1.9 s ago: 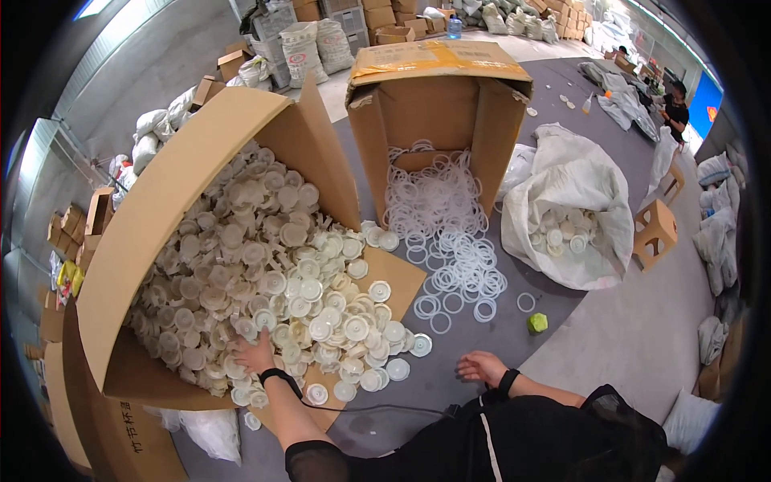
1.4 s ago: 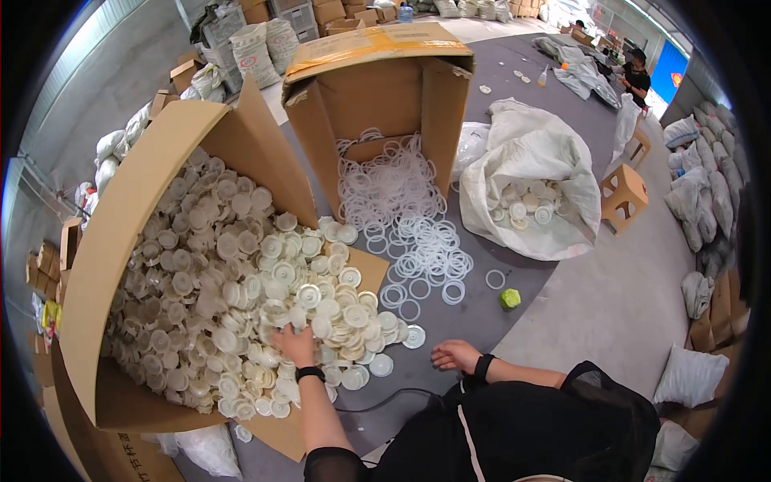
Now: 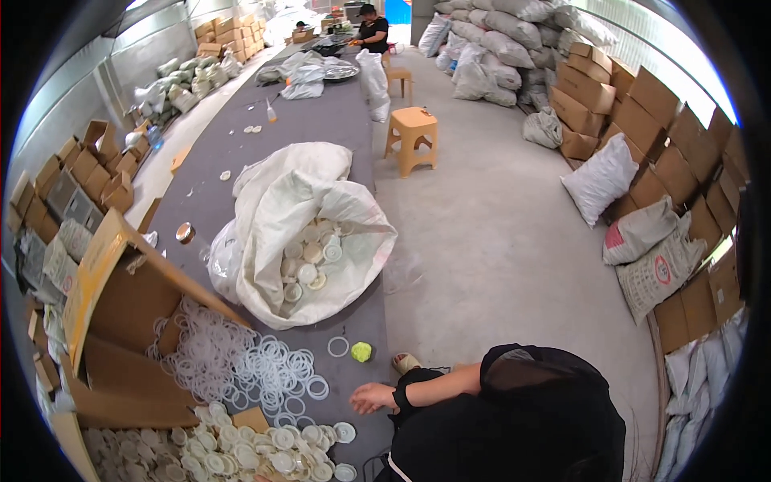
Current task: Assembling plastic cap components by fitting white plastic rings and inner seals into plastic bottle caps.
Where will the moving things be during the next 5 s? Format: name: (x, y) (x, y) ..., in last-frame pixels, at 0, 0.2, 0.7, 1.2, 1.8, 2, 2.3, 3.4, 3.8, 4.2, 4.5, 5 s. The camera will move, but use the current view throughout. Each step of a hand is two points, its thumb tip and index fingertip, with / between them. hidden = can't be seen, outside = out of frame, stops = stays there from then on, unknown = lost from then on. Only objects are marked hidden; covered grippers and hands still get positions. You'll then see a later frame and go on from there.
white plastic cap: (343, 433) (343, 433) (343, 429) (335, 406) (349, 396) (347, 401) (365, 392) (333, 403) (328, 411) (384, 453) stops
translucent white ring: (317, 387) (317, 387) (317, 387) (317, 387) (317, 387) (317, 387) (323, 386) (294, 423) (298, 433) (254, 456) (254, 456) (261, 440)
left hand: (254, 470)/outside (270, 468)/(258, 475) (288, 461)/(266, 467) (324, 416)/(311, 410) (320, 400)/(312, 395) (317, 399)/(313, 401) (325, 394)/(320, 391) (292, 434)/(287, 431) (296, 444)/(294, 444) (251, 461)/(251, 461) (251, 462)/(251, 461) (254, 451)/(255, 445)
right hand: (352, 397)/(350, 402) (344, 407)/(342, 412) (337, 418)/(337, 421) (334, 406)/(334, 412) (350, 393)/(350, 400) (348, 395)/(349, 402) (361, 385)/(359, 388) (332, 399)/(323, 402) (326, 408)/(319, 414) (341, 465)/(324, 457) (340, 465)/(346, 468) (337, 463)/(350, 469)

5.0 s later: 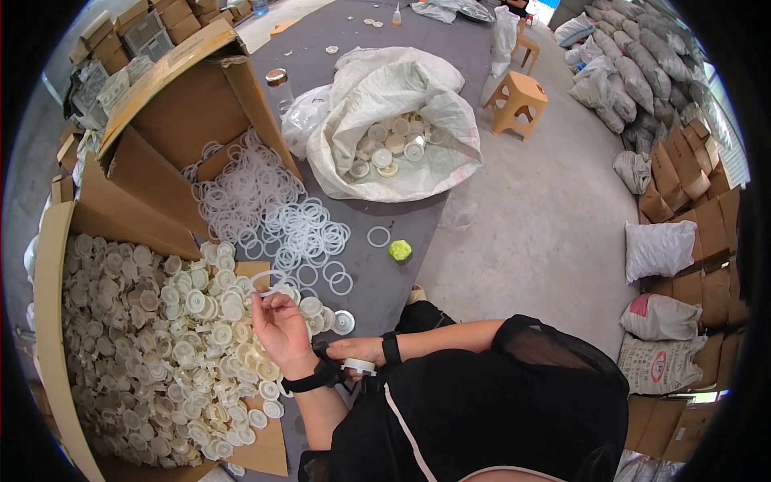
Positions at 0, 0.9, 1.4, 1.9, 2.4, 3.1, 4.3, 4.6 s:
white plastic cap: (358, 365) (356, 365) (369, 264) (369, 254) (359, 276) (368, 272) (362, 299) (338, 306)
translucent white ring: (269, 283) (257, 281) (259, 308) (332, 295) (398, 280) hidden (326, 326) (282, 335)
left hand: (250, 297)/(255, 291) (247, 300)/(246, 282) (264, 312)/(264, 307) (367, 317)/(379, 299) (364, 298)/(390, 283) (374, 313)/(381, 298) (309, 313)/(332, 338) (256, 322)/(278, 353)
right hand: (324, 348)/(333, 361) (323, 350)/(330, 367) (359, 236)/(343, 243) (362, 225)/(357, 234) (343, 230)/(340, 248) (358, 234)/(359, 261) (364, 273)/(355, 275) (347, 286)/(339, 286)

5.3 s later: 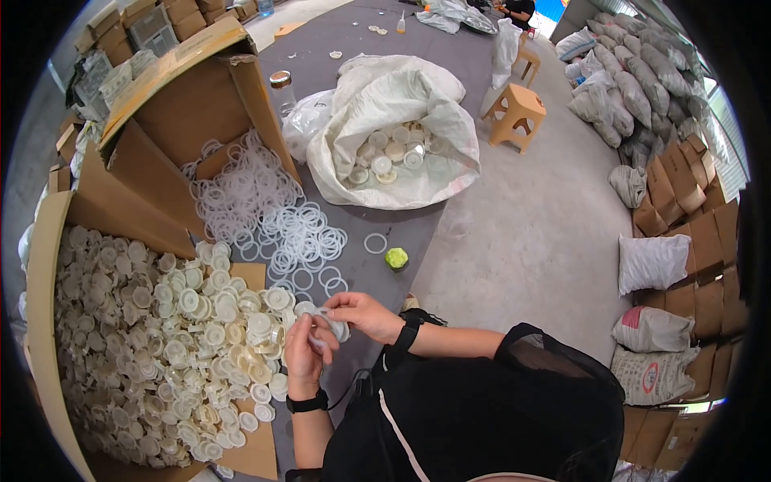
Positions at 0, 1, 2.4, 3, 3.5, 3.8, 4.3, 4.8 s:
white plastic cap: (329, 323) (327, 309) (341, 330) (353, 304) (371, 275) stops
translucent white ring: (320, 330) (325, 312) (341, 333) (353, 304) (371, 275) stops
white plastic cap: (337, 329) (337, 329) (337, 329) (337, 329) (345, 321) (357, 296) (379, 291) (350, 299)
translucent white ring: (336, 288) (336, 288) (336, 288) (336, 288) (336, 288) (336, 288) (342, 287) (349, 299)
left hand: (303, 316)/(323, 327) (320, 330)/(316, 322) (318, 331)/(318, 323) (321, 330)/(317, 325) (349, 334)/(341, 330) (340, 299)/(339, 302) (328, 295)/(324, 294) (343, 316)/(344, 311)
right hand: (331, 312)/(324, 310) (345, 293)/(334, 288) (341, 307)/(331, 308) (358, 289)/(351, 290) (376, 306)/(373, 301) (368, 302)/(364, 304) (380, 298)/(379, 301) (361, 299)/(359, 302)

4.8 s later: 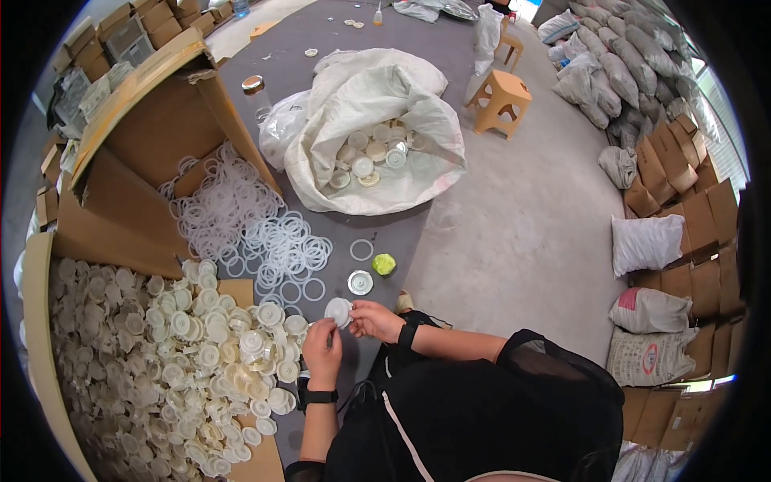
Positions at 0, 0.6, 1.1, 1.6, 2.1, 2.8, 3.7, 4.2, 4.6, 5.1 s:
white plastic cap: (339, 313) (330, 324) (348, 334) (354, 334) (350, 326) (330, 321) (334, 305) stops
translucent white ring: (336, 317) (329, 328) (348, 334) (355, 334) (350, 326) (330, 321) (334, 305) stops
white plastic cap: hidden hidden hidden hidden hidden (322, 311) (358, 295) (346, 301) (337, 309) (345, 319)
translucent white ring: (313, 289) (313, 289) (313, 289) (313, 289) (313, 289) (313, 289) (308, 295) (343, 302) (337, 310) (346, 319)
left hand: (333, 330)/(333, 325) (322, 338)/(320, 333) (329, 339)/(327, 335) (331, 333)/(333, 330) (326, 328)/(322, 327) (319, 317)/(318, 318) (314, 306)/(311, 303) (329, 307)/(331, 308) (322, 316)/(323, 317) (328, 324)/(326, 324)
right hand: (350, 311)/(349, 313) (342, 328)/(341, 326) (355, 314)/(347, 324) (357, 320)/(352, 329) (352, 319)/(348, 326) (336, 331)/(330, 299) (365, 291)/(364, 296) (361, 296)/(357, 298) (350, 306)/(347, 309) (352, 302)/(344, 311)

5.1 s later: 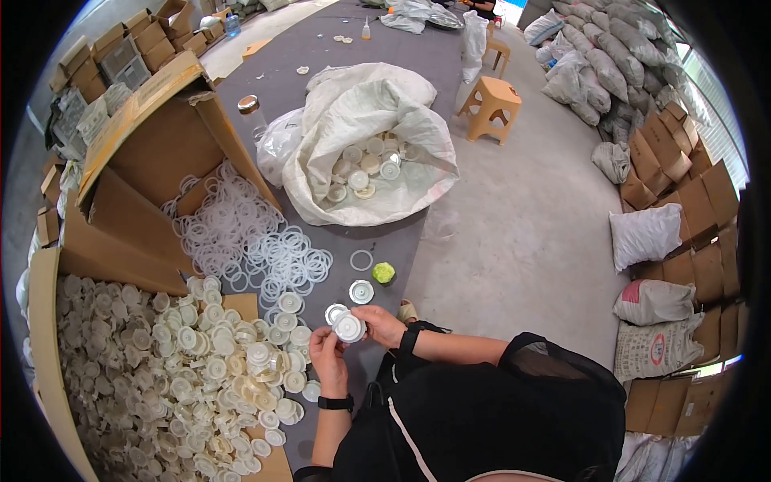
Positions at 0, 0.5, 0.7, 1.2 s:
white plastic cap: (348, 327) (357, 338) (358, 339) (321, 344)
translucent white ring: (348, 327) (357, 338) (358, 339) (321, 344)
left hand: (332, 332)/(329, 333) (337, 330)/(339, 328) (340, 328)/(342, 326) (307, 312)/(298, 305)

